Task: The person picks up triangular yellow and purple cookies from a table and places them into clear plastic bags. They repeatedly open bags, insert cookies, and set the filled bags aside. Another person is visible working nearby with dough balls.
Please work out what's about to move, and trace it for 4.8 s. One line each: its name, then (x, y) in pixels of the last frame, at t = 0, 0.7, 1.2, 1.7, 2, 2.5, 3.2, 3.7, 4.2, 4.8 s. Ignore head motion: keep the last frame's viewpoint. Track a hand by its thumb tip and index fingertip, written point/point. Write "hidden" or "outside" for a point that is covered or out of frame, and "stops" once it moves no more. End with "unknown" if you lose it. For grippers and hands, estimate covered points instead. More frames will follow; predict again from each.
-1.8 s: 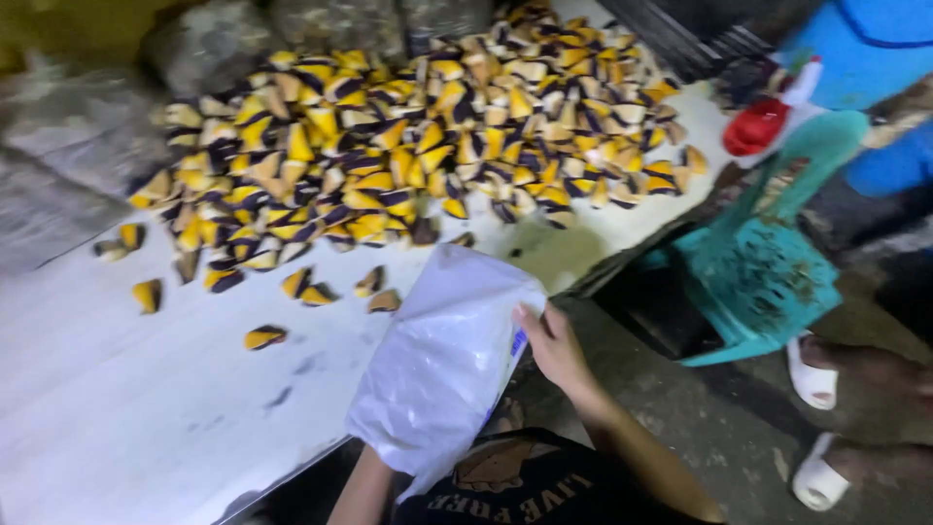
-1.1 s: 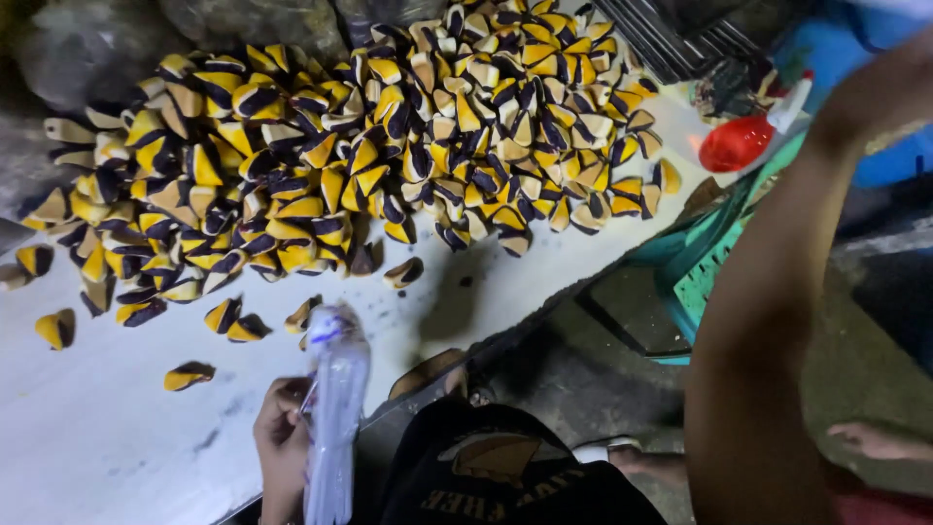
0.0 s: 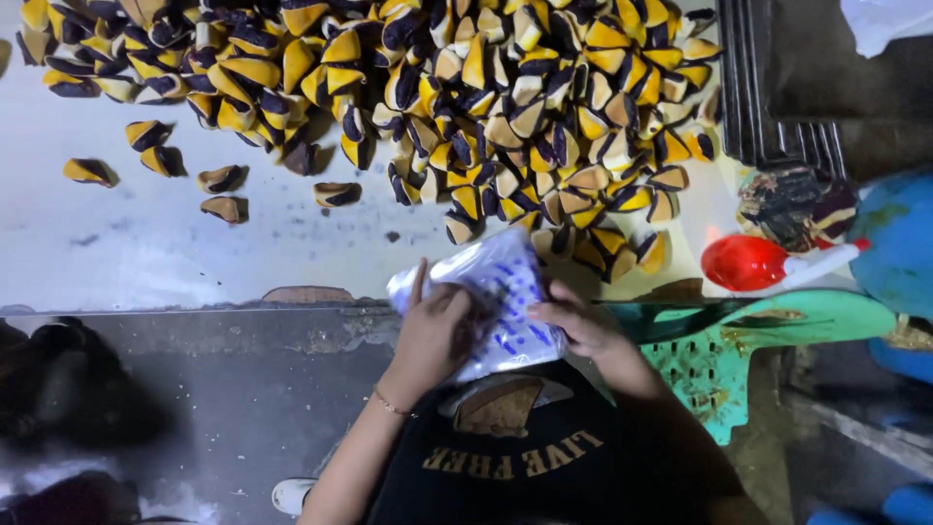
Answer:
white plastic bag: (886, 23) (886, 23) (886, 23) (886, 23) (886, 23) (886, 23) (557, 76) (343, 256) (325, 236) (342, 236)
large blue-printed pack of bags: (488, 303) (467, 273) (453, 338) (432, 364) (384, 353) (387, 320) (308, 445) (323, 312) (412, 250) (404, 256)
left hand: (473, 332)/(469, 321) (457, 344)/(453, 350) (351, 353)/(340, 340) (396, 419)/(386, 376) (280, 394)/(304, 334) (307, 337)/(357, 309) (271, 517)/(272, 459) (269, 339)/(290, 317) (385, 326)/(383, 286) (405, 325)/(394, 286)
right hand: (508, 297)/(498, 299) (496, 333)/(510, 317) (489, 357)/(503, 325) (444, 383)/(427, 360) (382, 434)/(386, 418) (481, 354)/(492, 331) (496, 205)/(481, 183) (368, 286)/(356, 250) (435, 251)/(451, 236) (481, 279)/(467, 260)

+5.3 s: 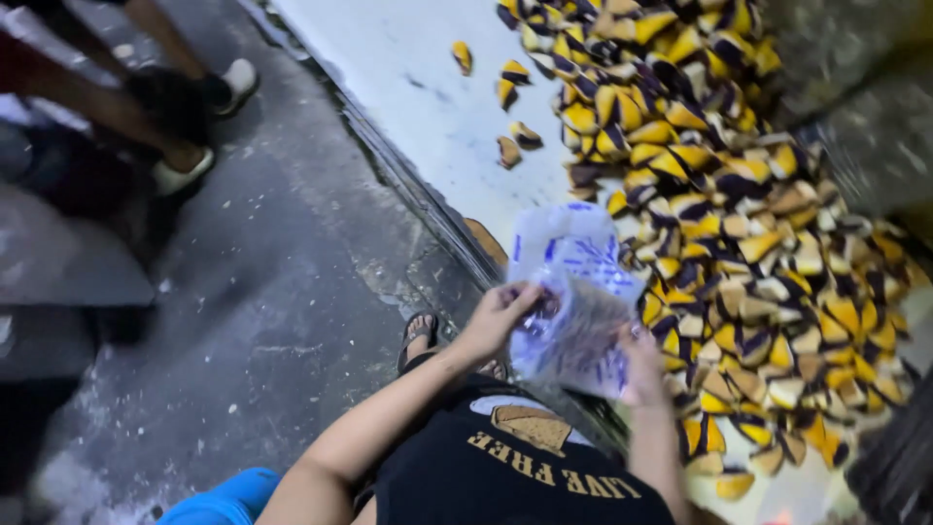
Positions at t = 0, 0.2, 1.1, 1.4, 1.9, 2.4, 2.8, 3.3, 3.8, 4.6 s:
blue-printed clear sleeve: (571, 335) (501, 305) (223, 154) (246, 40) outside (365, 9) (373, 10) stops
stack of clear plastic bags: (571, 335) (508, 306) (234, 165) (265, 65) outside outside (415, 95) (387, 33) stops
clear plastic bag: hidden hidden hidden hidden hidden hidden hidden hidden outside (361, 8)
left hand: (535, 289)/(550, 299) (432, 284)/(444, 262) (180, 117)/(185, 108) outside outside outside (413, 47)/(441, 53) (352, 2)/(354, 2) outside outside
right hand: (635, 320)/(620, 307) (564, 273)/(552, 282) (332, 10)/(321, 10) outside outside outside (408, 1)/outside (354, 52)/(374, 40) outside/(377, 4) (480, 70)/(497, 52)

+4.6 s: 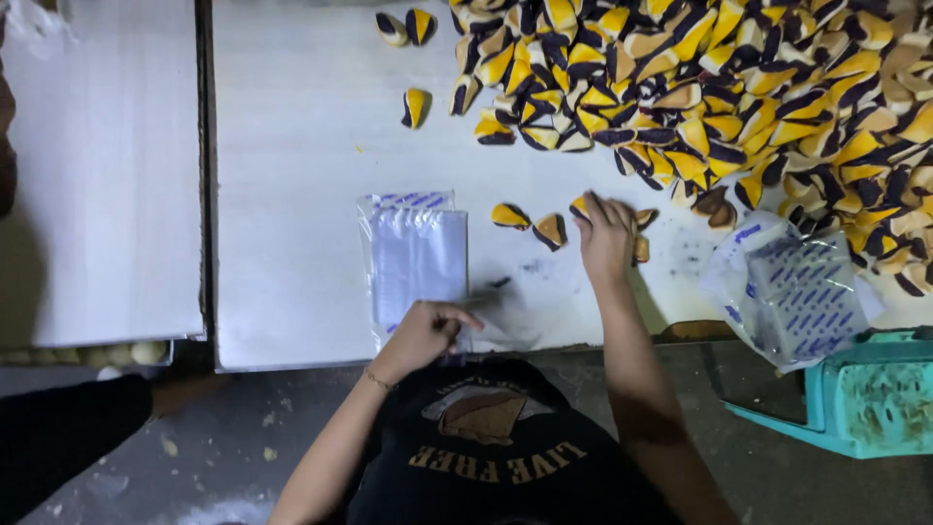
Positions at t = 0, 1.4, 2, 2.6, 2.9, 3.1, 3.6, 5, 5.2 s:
clear plastic bag: (493, 330) (519, 320) (461, 331) (462, 296) (506, 285) (540, 296) (438, 285) (508, 281) (444, 278)
yellow and purple cookie: (509, 216) (509, 216) (509, 216) (678, 214) (642, 213) (548, 286) (413, 275) (479, 260) (419, 254)
yellow and purple cookie: (550, 230) hidden (432, 347) (443, 314) (488, 313) (529, 322) (447, 308) (521, 303) (466, 289)
left hand: (453, 323)/(477, 327) (534, 334)/(543, 305) (457, 308)/(462, 311) (449, 272)/(450, 274) (493, 272)/(493, 275) (537, 276)/(530, 274) (456, 275)/(444, 265) (522, 263)/(508, 251) (445, 252)/(449, 246)
right hand: (569, 227)/(581, 203) (510, 321)/(504, 310) (432, 359)/(436, 339) (653, 224)/(670, 208) (640, 229)/(662, 209) (579, 286)/(586, 269) (547, 201)/(540, 183) (527, 282)/(521, 264) (471, 288)/(473, 273)

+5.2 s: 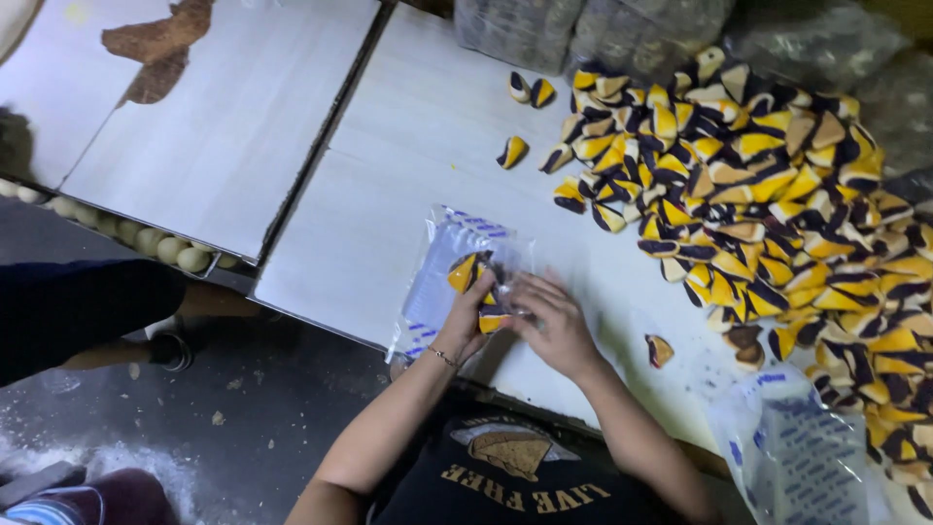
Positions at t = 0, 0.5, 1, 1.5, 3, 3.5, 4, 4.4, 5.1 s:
clear plastic bag: (488, 292) (415, 204) (489, 48) (480, 52) stops
clear plastic bag: hidden hidden hidden hidden hidden (440, 287) (447, 295) (483, 334) (511, 334)
pale yellow and purple cookie: hidden hidden hidden hidden hidden hidden hidden (585, 203) (566, 260)
left hand: (496, 272)/(498, 271) (434, 196)/(418, 165) (483, 29)/(485, 25) (472, 48)/(462, 24) (352, 262)/(375, 254) (447, 244)/(431, 252) (421, 266)/(433, 263) (452, 320)/(468, 313) (481, 318)/(498, 305)
right hand: (514, 305)/(522, 291) (435, 164)/(429, 168) (591, 338)/(584, 336) (563, 330)/(560, 331) (461, 338)/(472, 329) (485, 258)/(483, 264) (567, 193)/(581, 190) (577, 223)/(581, 208) (594, 225)/(609, 215)

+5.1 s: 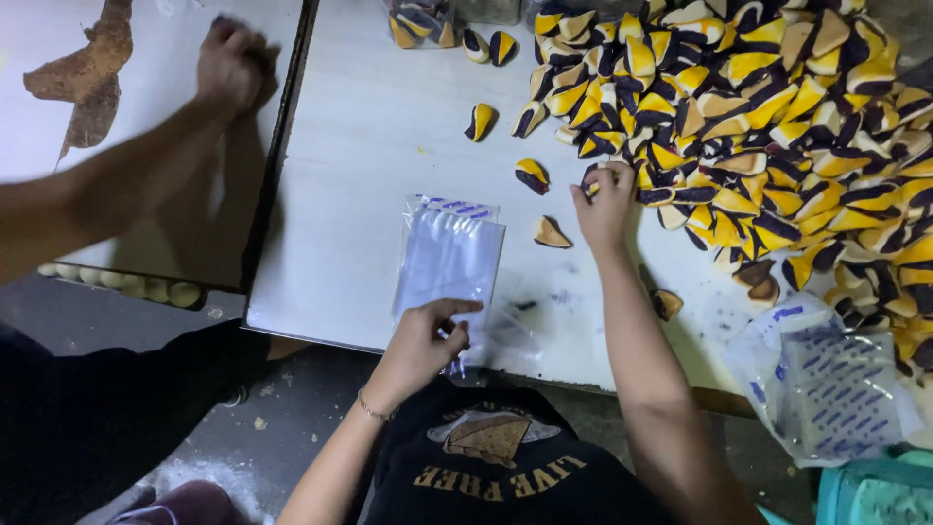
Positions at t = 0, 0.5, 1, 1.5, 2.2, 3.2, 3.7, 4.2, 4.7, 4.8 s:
clear plastic bag: (496, 338) (441, 293) (563, 313) (482, 330) (348, 276) (417, 259) (430, 289) (318, 260) (343, 245) (359, 259)
yellow and purple cookie: (532, 175) (532, 175) (532, 175) (532, 175) (497, 111) (450, 240) (416, 271) (315, 268) (336, 251) (347, 262)
pale yellow and purple cookie: (551, 233) (538, 230) (539, 303) (465, 344) (373, 313) (436, 289) (449, 314) (355, 318) (372, 302) (383, 310)
left hand: (461, 329)/(478, 310) (470, 270)/(487, 258) (554, 281)/(564, 267) (472, 300)/(472, 308) (360, 267)/(366, 274) (429, 242)/(435, 229) (455, 275)/(456, 259) (337, 269)/(357, 261) (359, 246)/(379, 245) (372, 254)/(387, 252)
right hand: (575, 191)/(589, 179) (534, 247)/(539, 220) (531, 327)/(542, 294) (501, 297)/(497, 273) (496, 126)/(498, 102) (461, 247)/(476, 217) (484, 231)/(471, 204) (513, 110)/(513, 97) (515, 174)/(527, 160) (505, 183)/(516, 168)

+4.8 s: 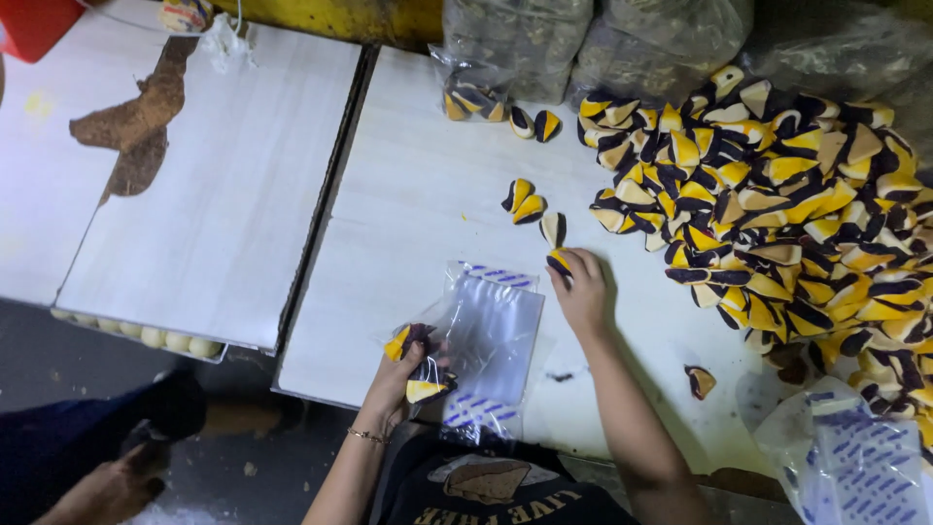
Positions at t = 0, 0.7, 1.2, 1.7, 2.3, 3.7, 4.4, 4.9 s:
clear plastic bag: (430, 357) (465, 371) (477, 325) (451, 234) (484, 114) (474, 135) stops
clear plastic bag: hidden hidden hidden hidden hidden (531, 380) (491, 376) (556, 423)
yellow and purple cookie: (399, 343) (444, 377) (451, 317) (404, 228) hidden hidden hidden hidden
pale yellow and purple cookie: (424, 386) (473, 402) (489, 356) (453, 267) hidden hidden hidden hidden
yellow and purple cookie: (560, 264) (564, 216) (493, 328) (447, 240) hidden hidden hidden hidden
cream and purple cookie: (554, 229) (575, 215) hidden hidden hidden hidden hidden hidden
cream and purple cookie: (520, 121) (520, 121) (520, 121) (520, 121) (520, 121) (520, 121) (550, 228) (574, 312)
left hand: (425, 336)/(432, 327) (455, 366)/(458, 340) (490, 299)/(478, 282) (425, 229)/(428, 198) (480, 100)/(480, 93) (516, 388)/(524, 376) (477, 352)/(488, 348) (519, 414)/(547, 412)
right hand: (551, 264)/(564, 252) (554, 230)/(576, 204) (490, 336)/(488, 302) (480, 220)/(488, 216) (503, 146)/(513, 133) (543, 380)/(551, 361) (601, 292)/(603, 281) (572, 313)/(576, 293)

